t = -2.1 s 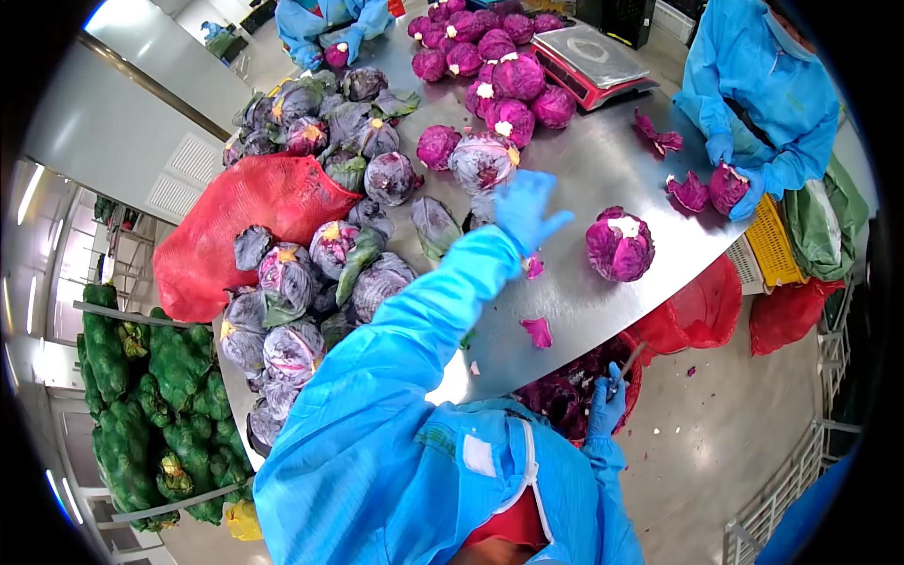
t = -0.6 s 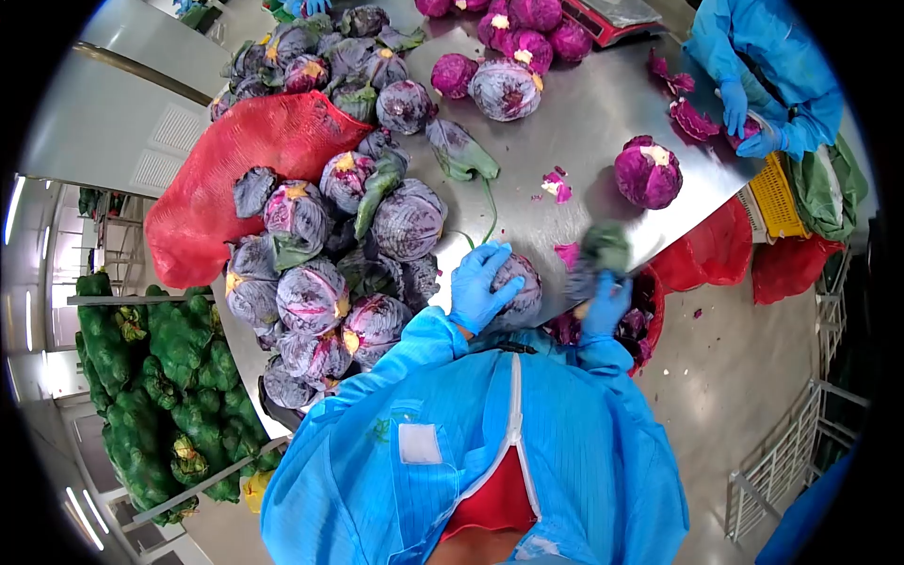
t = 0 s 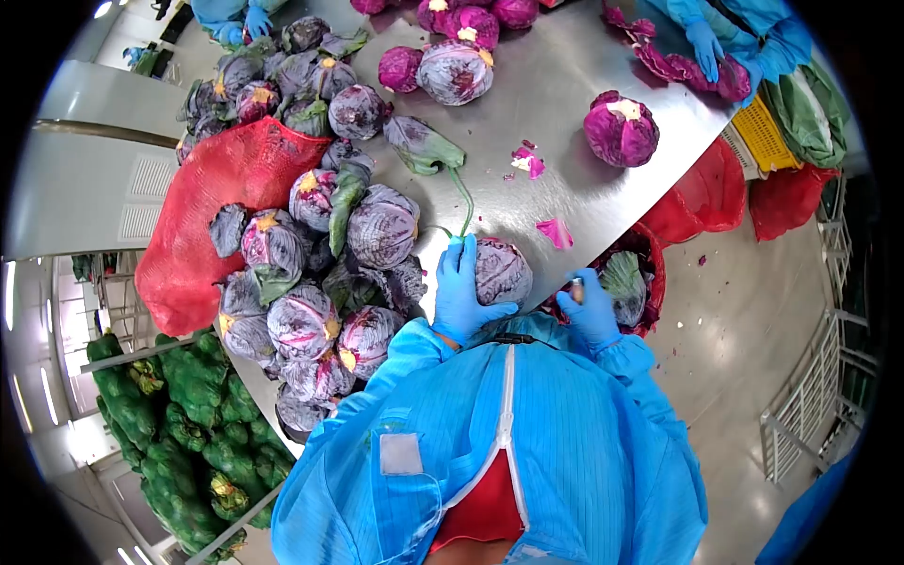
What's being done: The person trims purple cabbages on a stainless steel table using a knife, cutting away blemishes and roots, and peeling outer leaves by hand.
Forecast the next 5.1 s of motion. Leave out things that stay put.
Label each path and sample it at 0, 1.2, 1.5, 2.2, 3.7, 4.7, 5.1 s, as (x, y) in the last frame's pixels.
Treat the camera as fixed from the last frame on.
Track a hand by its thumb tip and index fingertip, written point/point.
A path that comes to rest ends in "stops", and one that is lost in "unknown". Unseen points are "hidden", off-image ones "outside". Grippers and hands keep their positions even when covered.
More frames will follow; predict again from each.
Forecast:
curved knife: (578, 290) (538, 281) (529, 279) (492, 264) (500, 264) (462, 272) (460, 270)
purple cabbage: (496, 274) (500, 266) (493, 271) (460, 276) stops
left hand: (514, 309)/(468, 236) (514, 305)/(466, 237) (508, 308)/(457, 243) (459, 280)/(429, 252) (483, 312)/(434, 246) (487, 311)/(436, 244) (490, 317)/(439, 246)
right hand: (560, 294)/(573, 279) (536, 299)/(544, 292) (524, 289)/(534, 283) (483, 306)/(492, 257) (506, 295)/(510, 259) (485, 289)/(482, 247) (486, 281)/(477, 246)

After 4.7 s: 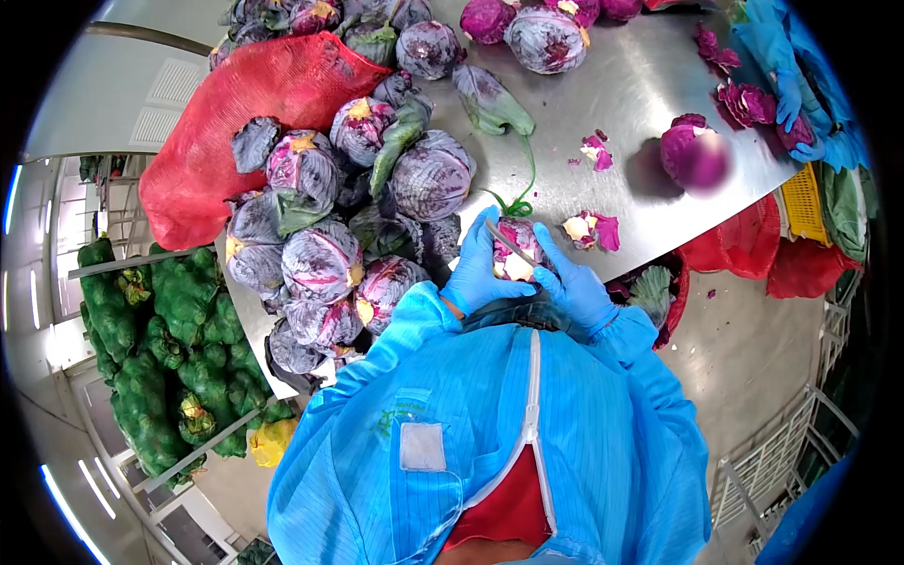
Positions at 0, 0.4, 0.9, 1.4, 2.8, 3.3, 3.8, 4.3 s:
curved knife: (516, 249) (516, 246) (578, 247) hidden (510, 231) (506, 225) (548, 229) (585, 234)
purple cabbage: (513, 253) (515, 256) (522, 263) (487, 248) (510, 242) (510, 242) (509, 245) (503, 253)
large purple cabbage leaf: hidden hidden (554, 229) (597, 267) (639, 290) stops
left hand: (528, 294)/(492, 211) (531, 302)/(495, 213) (530, 310)/(502, 221) (490, 267)/(434, 220) (523, 284)/(490, 199) (527, 284)/(489, 200) (536, 286)/(495, 199) (509, 299)/(473, 216)
right hand: (536, 273)/(542, 228) (541, 266)/(538, 226) (576, 224)/(570, 216) (647, 262)/(651, 248) (525, 258)/(532, 214) (525, 253)/(524, 215) (544, 233)/(542, 201) (563, 245)/(583, 206)

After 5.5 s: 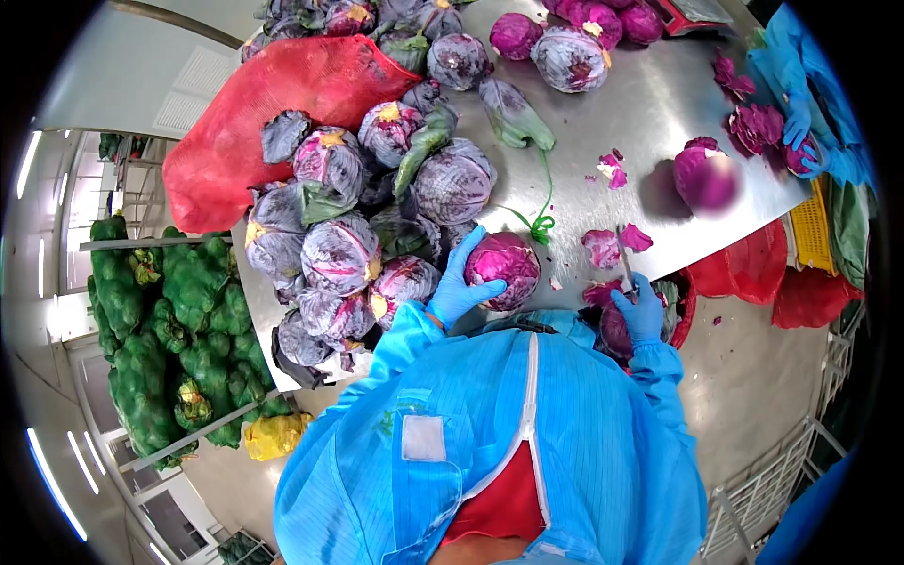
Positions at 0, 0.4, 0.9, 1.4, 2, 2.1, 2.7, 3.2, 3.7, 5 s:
curved knife: (626, 264) (539, 240) (539, 232) (539, 236) (584, 264) (556, 249) (605, 230) (552, 233) (543, 237) (604, 243)
purple cabbage: (501, 270) (505, 269) (509, 266) (508, 266) (509, 271) (507, 272) (497, 273) (513, 271) (529, 270) (516, 265)
right hand: (615, 290)/(628, 278) (543, 279)/(540, 244) (543, 274)/(552, 256) (548, 277)/(549, 257) (565, 276)/(573, 253) (549, 283)/(552, 263) (590, 261)/(602, 245) (550, 280)/(564, 258) (557, 279)/(565, 254) (590, 266)/(599, 266)

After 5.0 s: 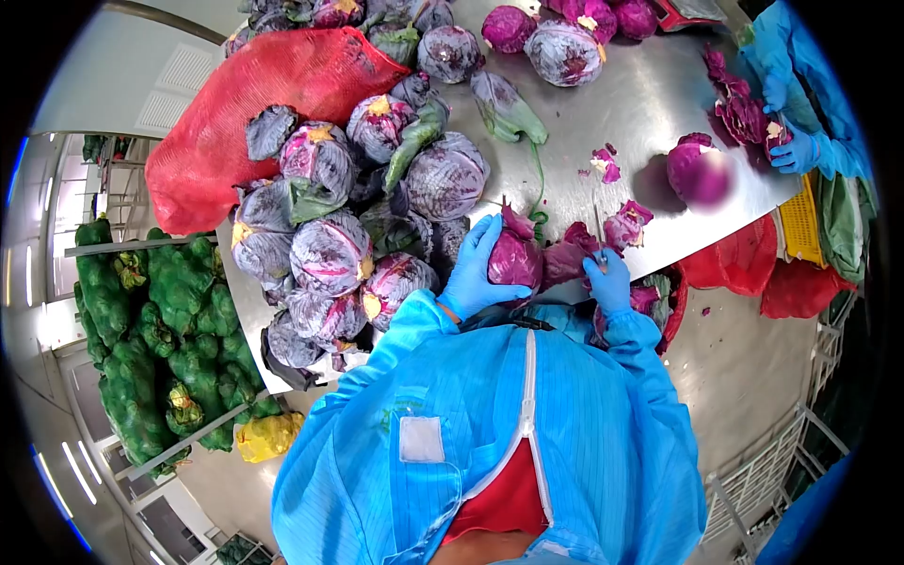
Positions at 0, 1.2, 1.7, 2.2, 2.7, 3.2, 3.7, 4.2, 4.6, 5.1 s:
curved knife: (599, 237) (630, 246) (555, 263) (552, 234) (550, 238) (568, 228) (544, 223) (530, 222) (605, 223) (505, 253)
purple cabbage: (513, 261) (493, 260) (518, 255) (521, 256) (513, 271) (492, 274) (515, 256) (513, 256) (506, 265) (512, 257)
purple cabbage trimmings: (588, 247) (611, 249) (611, 249) (611, 249) (611, 249) (611, 249) (611, 249) (611, 249) (597, 259) (610, 247)
left hand: (524, 299)/(496, 218) (506, 288)/(463, 226) (537, 290)/(500, 214) (538, 289)/(498, 210) (518, 308)/(498, 228) (508, 290)/(478, 230) (534, 296)/(497, 216) (530, 296)/(484, 213) (508, 308)/(479, 226) (523, 297)/(492, 218)
right hand: (585, 261)/(594, 261) (615, 276)/(630, 269) (540, 286)/(550, 245) (550, 279)/(556, 248) (551, 271)/(550, 239) (568, 267)/(575, 252) (540, 272)/(549, 240) (545, 266)/(551, 241) (602, 258)/(614, 234) (535, 271)/(542, 257)

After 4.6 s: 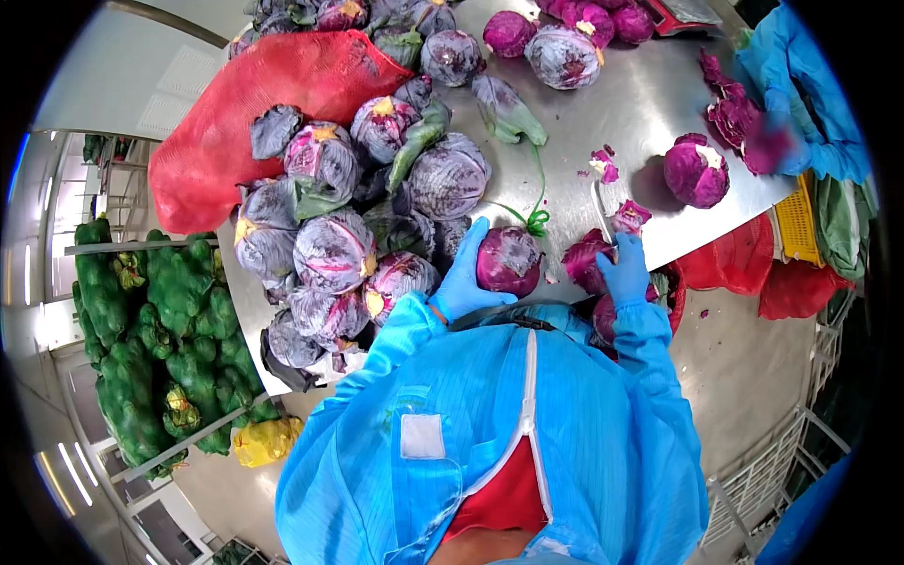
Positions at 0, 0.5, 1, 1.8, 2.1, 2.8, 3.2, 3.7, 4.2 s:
curved knife: (605, 222) (507, 250) (621, 229) (631, 279) (580, 238) (638, 289) (644, 290) (654, 290) (660, 278)
purple cabbage: (508, 261) (514, 254) (492, 268) (516, 250) (525, 253) (594, 181) (688, 87) (695, 114) (696, 112)
purple cabbage trimmings: (597, 254) (610, 244) (594, 255) (632, 229) (632, 229) (650, 266) stops
left hand: (510, 304)/(481, 224) (525, 293)/(494, 216) (501, 294)/(463, 214) (490, 230)/(501, 230) (516, 247)/(504, 236) (561, 165)/(579, 166) (689, 74)/(680, 69) (695, 105)/(671, 94) (594, 61)/(574, 32)
right hand: (601, 256)/(613, 233) (536, 268)/(543, 254) (615, 260)/(627, 248) (612, 309)/(634, 287) (572, 272)/(588, 243) (628, 316)/(649, 296) (633, 311)/(649, 297) (645, 304)/(650, 301) (648, 286)/(657, 278)

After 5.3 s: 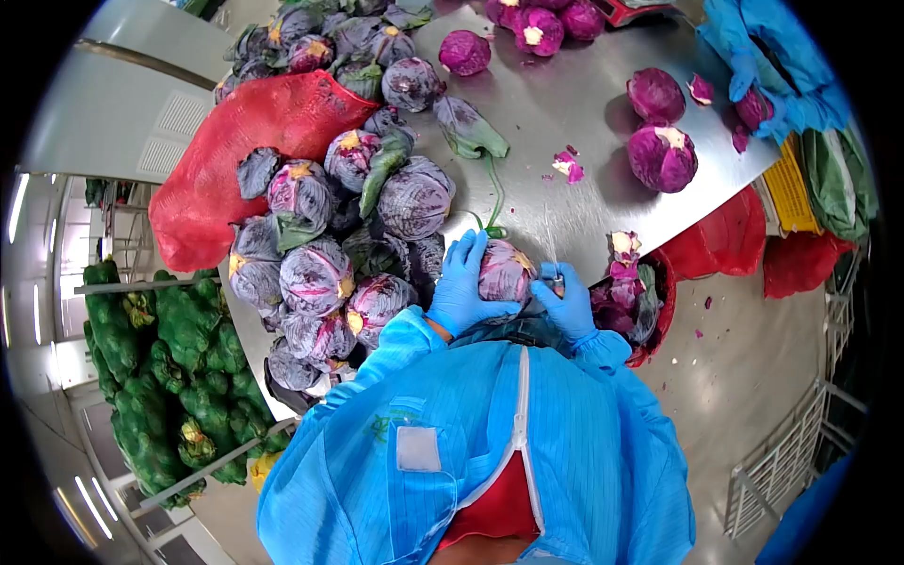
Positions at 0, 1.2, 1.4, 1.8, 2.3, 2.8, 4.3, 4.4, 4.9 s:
curved knife: (549, 281) (539, 282) (538, 280) (538, 253) (548, 254) hidden (532, 201) (531, 196) (577, 242)
purple cabbage: (501, 275) (504, 273) (502, 273) (489, 286) (499, 268) (489, 261) (501, 248) (500, 250) (502, 269)
large purple cabbage leaf: hidden hidden hidden hidden hidden hidden (490, 237) (491, 234) (578, 231)
left hand: (513, 312)/(482, 233) (522, 301)/(481, 228) (519, 305)/(483, 232) (501, 322)/(461, 249) (486, 297)/(469, 256) (433, 256)/(471, 250) (442, 238)/(451, 244) (449, 230)/(463, 229) (509, 302)/(494, 240)
right hand: (535, 287)/(547, 274) (537, 289)/(545, 286) (537, 291)/(546, 284) (530, 283)/(532, 284) (535, 260)/(537, 246) (501, 291)/(509, 239) (526, 256)/(531, 209) (519, 258)/(528, 213) (565, 264)/(566, 258)

